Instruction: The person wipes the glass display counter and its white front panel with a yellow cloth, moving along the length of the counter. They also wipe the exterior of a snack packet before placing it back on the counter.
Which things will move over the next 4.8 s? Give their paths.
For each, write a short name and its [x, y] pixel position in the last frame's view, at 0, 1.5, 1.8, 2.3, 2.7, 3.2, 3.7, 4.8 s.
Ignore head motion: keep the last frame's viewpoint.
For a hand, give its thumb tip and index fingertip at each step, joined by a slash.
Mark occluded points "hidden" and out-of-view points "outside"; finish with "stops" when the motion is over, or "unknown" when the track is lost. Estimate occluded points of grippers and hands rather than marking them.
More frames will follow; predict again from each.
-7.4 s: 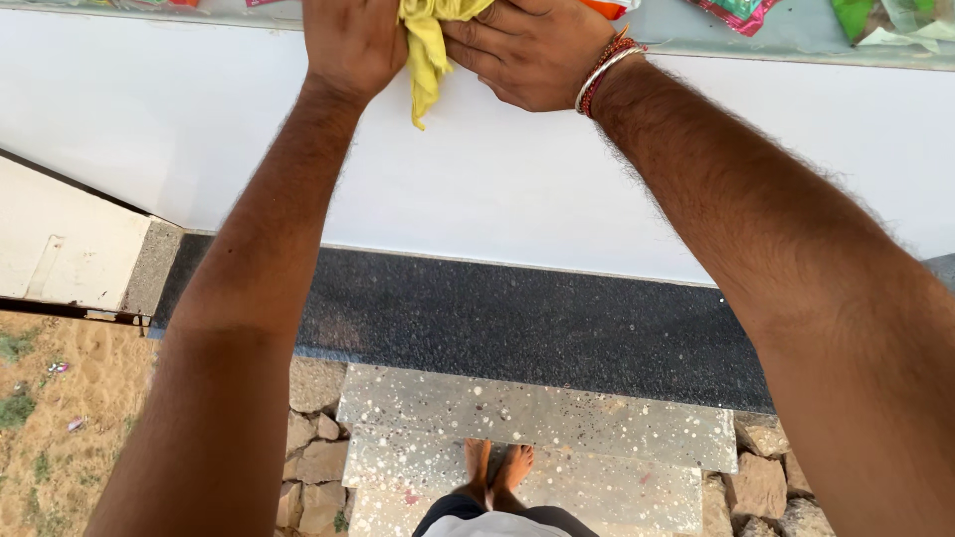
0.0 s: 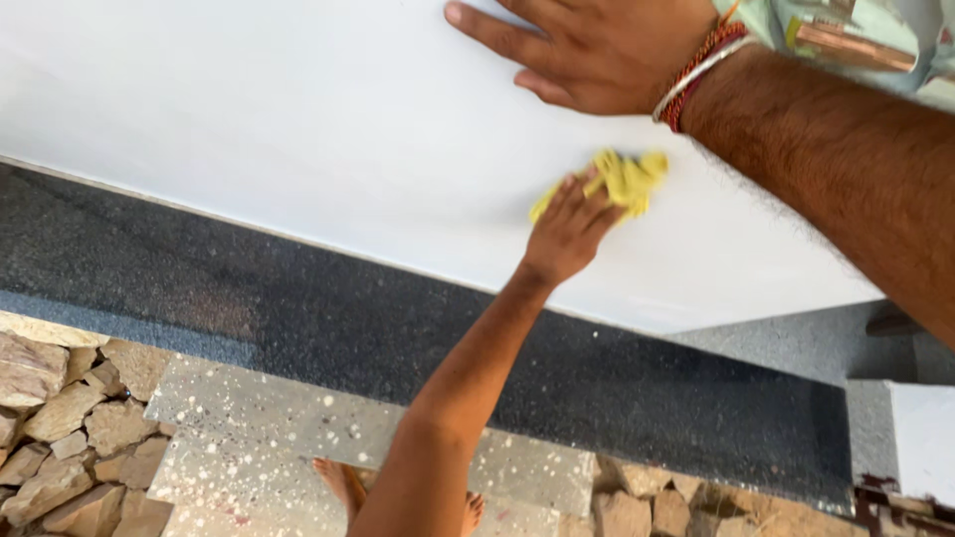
yellow cloth: [619, 182] outside [922, 80] outside outside outside outside outside
left hand: [599, 217]/[614, 199] outside [828, 197]/[937, 93] outside outside outside outside outside
right hand: [527, 79]/[455, 22] [724, 275]/[691, 227] outside outside outside outside outside outside

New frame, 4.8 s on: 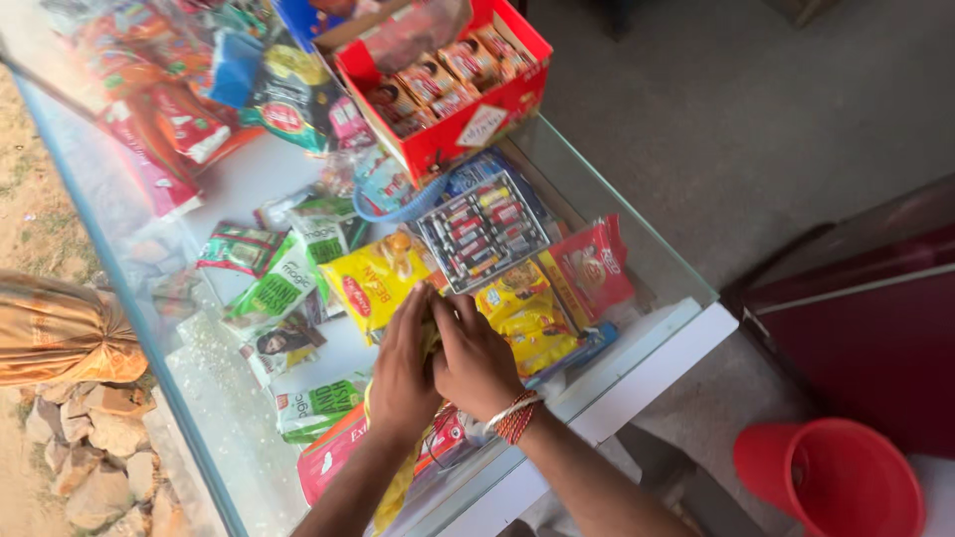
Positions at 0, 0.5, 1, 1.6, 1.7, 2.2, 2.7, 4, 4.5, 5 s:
yellow cloth: [422, 358] [466, 267] [400, 290] [385, 246] [386, 249] [410, 236] [455, 244] [368, 53] [428, 16] [517, 121]
black and teal snack packet: [291, 98] [291, 98] [291, 98] [291, 98] [291, 98] hidden hidden [320, 56] [419, 28] [443, 270]
left hand: [438, 347]/[418, 288] [468, 254]/[447, 219] [398, 328]/[374, 295] [392, 301]/[361, 275] [385, 308]/[347, 281] [377, 288]/[344, 273] [458, 267]/[416, 277] [344, 73]/[335, 73] [420, 24]/[407, 25] [387, 330]/[385, 318]
right hand: [441, 348]/[430, 289] [481, 249]/[461, 229] [412, 315]/[391, 283] [426, 257]/[386, 257] [424, 251]/[385, 258] [451, 251]/[414, 246] [478, 226]/[470, 246] [338, 22]/[332, 35] outside/[387, 14] [492, 115]/[484, 154]

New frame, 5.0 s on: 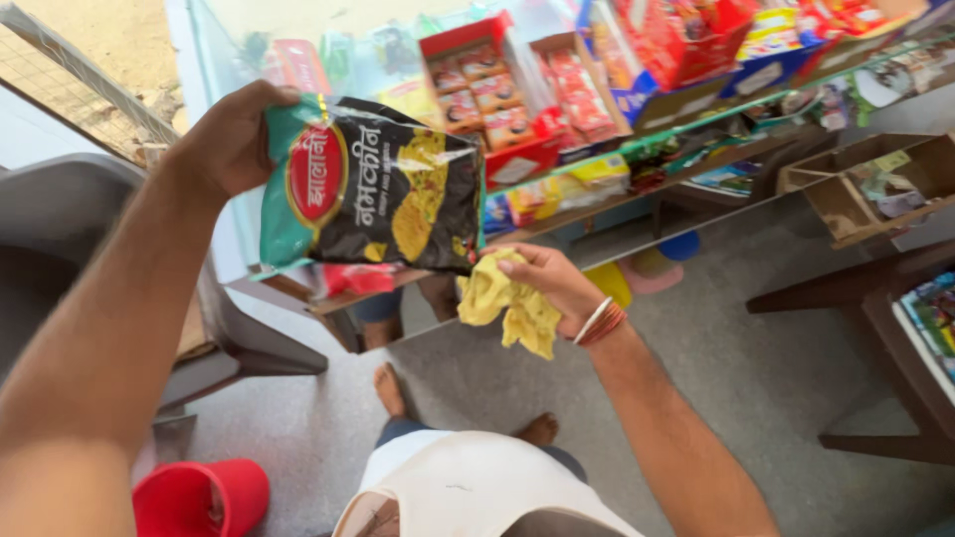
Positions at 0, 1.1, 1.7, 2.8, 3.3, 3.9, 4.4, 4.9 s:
yellow cloth: [507, 301] [346, 163] [388, 120] [303, 133] [334, 113] [317, 99] [324, 104] [328, 86]
black and teal snack packet: [373, 186] [353, 203] [366, 176] [366, 188] [357, 175] [377, 174] [368, 183] [384, 177]
left hand: [291, 95]/[312, 104] [296, 131]/[297, 135] [298, 101]/[299, 101] [303, 107]/[295, 97] [296, 117]/[298, 101] [307, 110]/[295, 97] [311, 117]/[288, 100] [315, 108]/[315, 101]
right hand: [504, 263]/[481, 258] [350, 178]/[347, 153] [398, 138]/[398, 122] [308, 141]/[303, 133] [357, 117]/[350, 113] [306, 88]/[305, 88] [288, 159]/[290, 151] [321, 116]/[313, 105]

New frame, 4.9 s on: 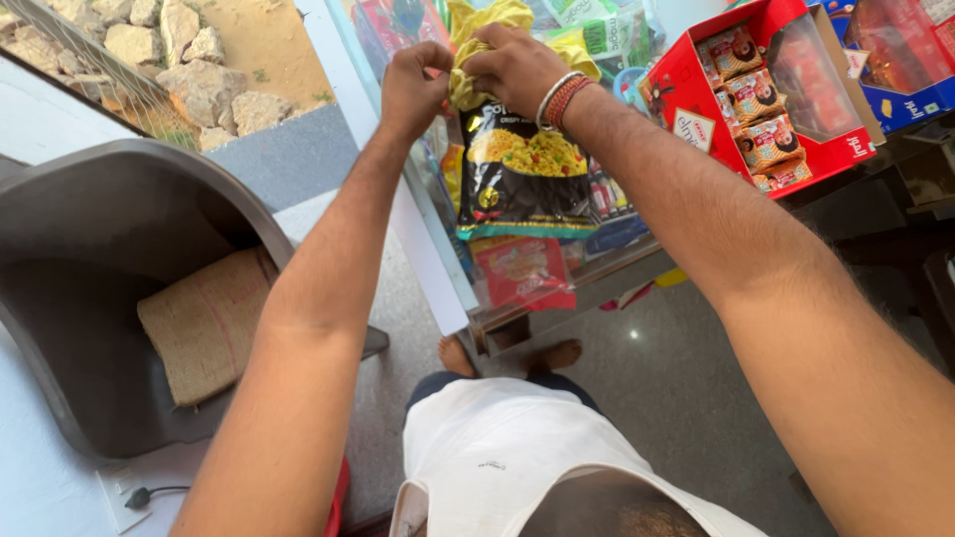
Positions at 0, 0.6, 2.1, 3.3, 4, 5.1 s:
yellow cloth: [492, 42] [498, 32] [523, 80] [515, 127] [520, 130] [615, 76]
black and teal snack packet: [522, 152] [531, 158] [547, 149] [575, 147] [583, 147] [536, 104]
left hand: [456, 65]/[455, 54] [499, 202]/[476, 140] [509, 201]/[428, 135] [454, 84]/[458, 83] [462, 75]/[447, 49] [451, 88]/[436, 67]
right hand: [477, 81]/[468, 66] [523, 65]/[515, 51] [467, 129]/[468, 122] [484, 200]/[487, 183] [482, 200]/[486, 189] [587, 123]/[588, 95]

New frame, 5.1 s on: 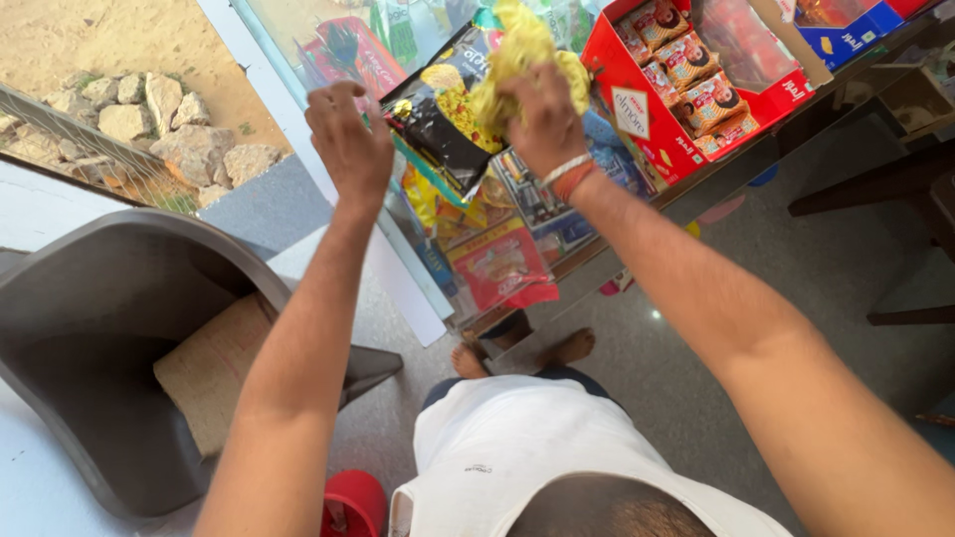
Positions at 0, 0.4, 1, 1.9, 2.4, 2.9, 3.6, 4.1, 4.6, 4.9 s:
yellow cloth: [522, 67] [533, 83] [512, 181] [469, 182] [499, 131] [500, 103] [525, 95] [442, 113] [524, 99] [524, 96]
black and teal snack packet: [460, 107] [459, 98] [460, 101] [464, 98] [459, 95] [429, 92] [435, 80] [433, 75] [433, 87] [427, 88]
left hand: [381, 111]/[363, 96] [474, 183]/[403, 101] [473, 186]/[398, 103] [468, 194]/[401, 99] [474, 207]/[400, 103] [426, 200]/[361, 94] [438, 159]/[404, 71] stops
right hand: [510, 115]/[502, 89] [534, 130]/[543, 117] [547, 143]/[549, 125] [479, 205]/[471, 184] [507, 144]/[511, 125] [508, 121]/[513, 97] [538, 100]/[541, 81] [447, 144]/[441, 122] [528, 109]/[541, 90] [525, 123]/[538, 91]

